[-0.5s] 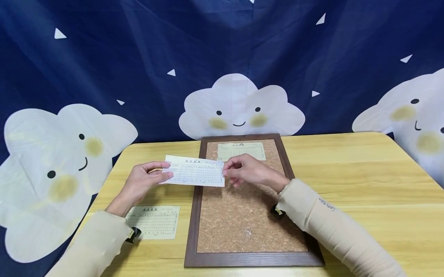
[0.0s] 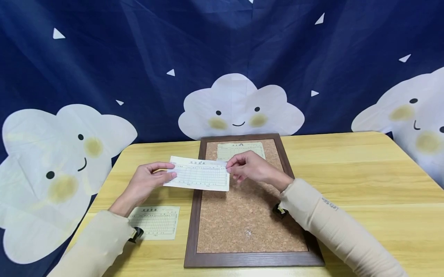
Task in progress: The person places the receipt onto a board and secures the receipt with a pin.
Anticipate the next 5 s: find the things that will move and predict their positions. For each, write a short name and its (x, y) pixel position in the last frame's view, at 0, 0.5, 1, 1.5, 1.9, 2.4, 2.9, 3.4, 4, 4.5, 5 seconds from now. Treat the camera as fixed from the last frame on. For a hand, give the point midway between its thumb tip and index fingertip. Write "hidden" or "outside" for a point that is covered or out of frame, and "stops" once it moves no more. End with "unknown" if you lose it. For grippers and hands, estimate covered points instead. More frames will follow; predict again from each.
white paper receipt: (198, 174) (204, 173) (207, 171) (213, 171) (221, 171) (230, 171) (237, 170) (243, 171) stops
left hand: (172, 172) (177, 172) (180, 171) (187, 172) (194, 172) (203, 173) (209, 172) (215, 172) (218, 171) stops
right hand: (226, 172) (230, 171) (234, 169) (239, 168) (247, 167) (255, 167) (263, 167) (268, 168) stops

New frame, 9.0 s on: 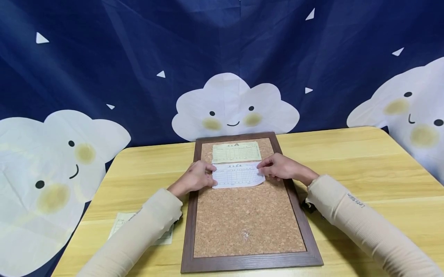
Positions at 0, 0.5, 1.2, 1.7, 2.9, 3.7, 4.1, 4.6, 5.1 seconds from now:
right hand: (258, 172) (260, 172) (264, 177) (264, 177) (291, 172) (309, 182) (316, 188) (320, 196) (318, 204)

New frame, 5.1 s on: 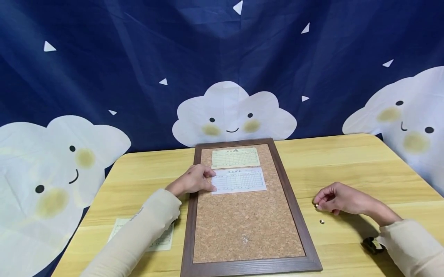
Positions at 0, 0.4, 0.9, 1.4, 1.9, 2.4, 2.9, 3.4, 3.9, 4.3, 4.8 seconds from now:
small metal thumbtack: (316, 205) (315, 205) (315, 198) (312, 189) (303, 181) (295, 178) (286, 178) (280, 177) (275, 176) (274, 175) (272, 172)
right hand: (316, 208) (315, 207) (316, 202) (315, 194) (306, 186) (296, 180) (287, 180) (281, 180) (277, 177) (275, 177) (273, 174)

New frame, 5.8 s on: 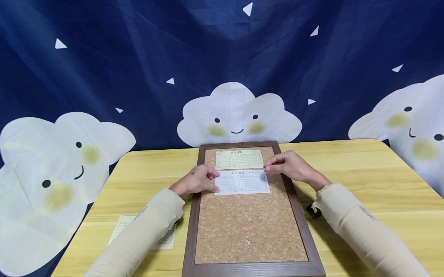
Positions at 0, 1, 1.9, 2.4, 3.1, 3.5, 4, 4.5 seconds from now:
small metal thumbtack: (264, 168) (253, 166) (245, 164) (244, 163) (240, 166) (239, 168) stops
right hand: (265, 170) (254, 165) (247, 162) (244, 161) (239, 166) (238, 168) stops

